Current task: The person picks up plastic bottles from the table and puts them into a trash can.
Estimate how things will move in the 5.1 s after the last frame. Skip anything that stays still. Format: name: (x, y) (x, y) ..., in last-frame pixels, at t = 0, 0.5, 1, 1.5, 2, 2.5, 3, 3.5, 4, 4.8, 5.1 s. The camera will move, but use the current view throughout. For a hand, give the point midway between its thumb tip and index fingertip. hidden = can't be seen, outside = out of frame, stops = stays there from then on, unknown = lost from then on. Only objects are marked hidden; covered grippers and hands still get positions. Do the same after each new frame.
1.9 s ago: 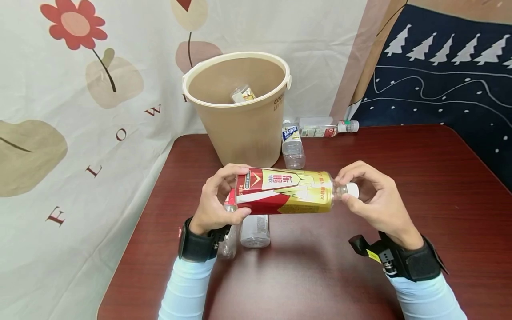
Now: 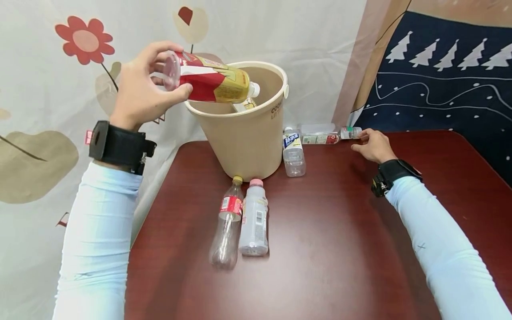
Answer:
red and gold labeled bottle: (212, 82) (225, 84) (229, 95) (231, 109) stops
clear bottle with green and red label: (326, 135) (325, 136) (325, 136) (325, 137) (325, 138) (336, 137) (317, 161) (301, 185) (285, 194) (279, 191) (270, 184)
left hand: (186, 65) (217, 62) (236, 59) (232, 58) (222, 65) (193, 82) (199, 156) (238, 184) (248, 191) (241, 190) (234, 183)
right hand: (359, 141) (360, 134) (356, 135) (357, 138) (361, 139) (378, 137) (368, 165) (356, 189) (347, 194) (339, 188) (341, 179)

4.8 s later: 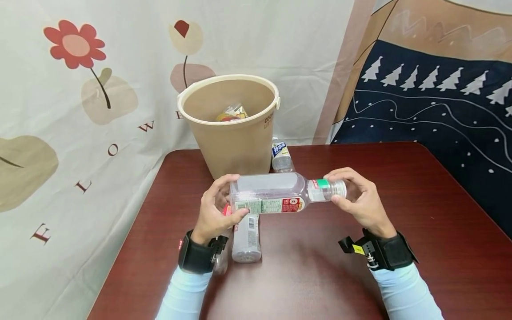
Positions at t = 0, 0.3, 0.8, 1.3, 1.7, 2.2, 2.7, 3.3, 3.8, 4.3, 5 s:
clear bottle with green and red label: (280, 193) (270, 187) (235, 140) (210, 95) (212, 87) (228, 91) (236, 94) (248, 99) stops
clear bottle with blue and white label: (282, 158) (282, 158) (282, 158) (282, 158) (284, 160) (284, 158) (284, 158) (283, 158) (287, 157) (301, 156) (303, 169)
left hand: (243, 193) (235, 187) (201, 143) (182, 86) (196, 72) (220, 70) (232, 74) (235, 86) (233, 85) (224, 110) (231, 170)
right hand: (331, 190) (331, 182) (332, 196) (303, 181) (286, 168) (286, 167) (287, 168) (287, 168) (295, 162) (312, 159) (328, 168)

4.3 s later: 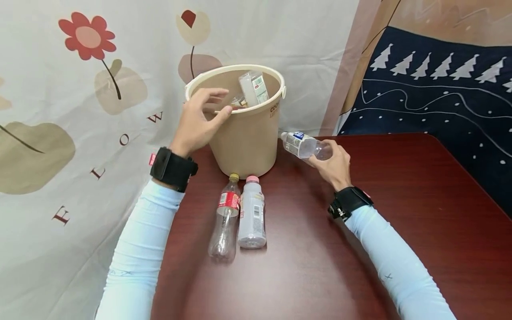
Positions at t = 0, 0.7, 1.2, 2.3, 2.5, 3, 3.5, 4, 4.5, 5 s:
clear bottle with blue and white label: (306, 146) (307, 158) (295, 168) (285, 180) (285, 179) (285, 179) (278, 178) (262, 153) (237, 86) (213, 76)
left hand: (229, 99) (236, 159) (238, 169) (246, 183) (246, 182) (246, 182) (239, 182) (222, 164) (196, 98) (191, 72)
right hand: (318, 150) (333, 158) (329, 166) (322, 174) (321, 173) (320, 172) (319, 168) (295, 185) (242, 223) (248, 228)

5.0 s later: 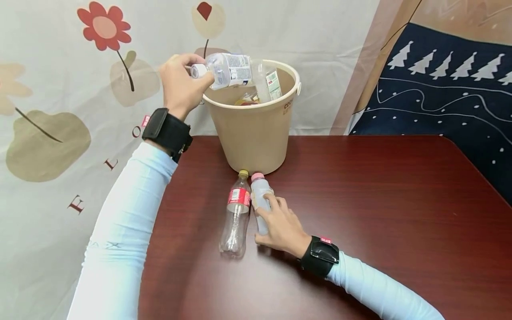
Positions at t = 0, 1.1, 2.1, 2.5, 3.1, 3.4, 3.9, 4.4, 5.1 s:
clear bottle with blue and white label: (230, 70) (242, 85) stops
white bottle with pink cap: (262, 204) (270, 205) (273, 201) (286, 196) (300, 189) (301, 190) (303, 187) (298, 187) (297, 184)
left hand: (206, 66) (229, 73) (228, 80) (213, 104) (231, 156) (234, 166) (246, 176) (254, 186) (254, 187)
right hand: (258, 227) (265, 230) (277, 219) (295, 208) (316, 200) (324, 200) (337, 197) stops

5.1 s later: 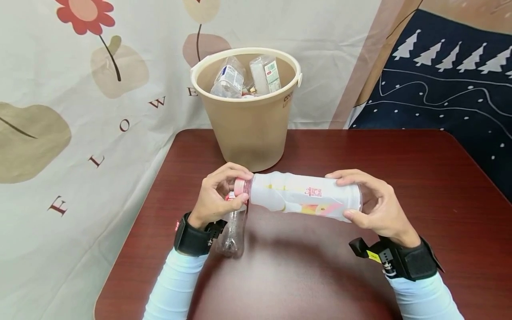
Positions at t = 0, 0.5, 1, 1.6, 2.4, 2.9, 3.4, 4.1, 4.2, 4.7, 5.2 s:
white bottle with pink cap: (300, 195) (299, 195) (287, 182) (253, 99) (250, 67) (258, 80) stops
cola bottle with yellow cap: (234, 223) (234, 223) (234, 223) (234, 223) (234, 223) (234, 223) (234, 223) (234, 223) (234, 223) (238, 215) (237, 210)
left hand: (251, 188) (249, 189) (238, 183) (200, 105) (222, 46) (240, 71) (239, 67) (253, 164) (252, 173) (246, 178) (238, 169)
right hand: (341, 201) (339, 200) (345, 182) (334, 192) (317, 209) (315, 211) (315, 211) (314, 212) (314, 213) (315, 213) (326, 199)

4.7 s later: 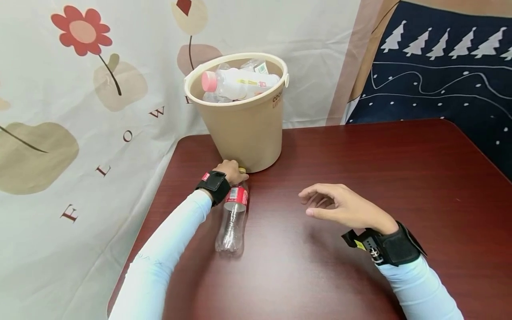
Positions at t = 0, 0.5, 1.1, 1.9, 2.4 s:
cola bottle with yellow cap: (234, 213) (232, 209) (244, 180) (201, 12) (197, 48)
left hand: (242, 178) (234, 170) (224, 152) (152, 7) (168, 41)
right hand: (306, 207) (317, 193) (345, 169) (349, 166) (351, 166)

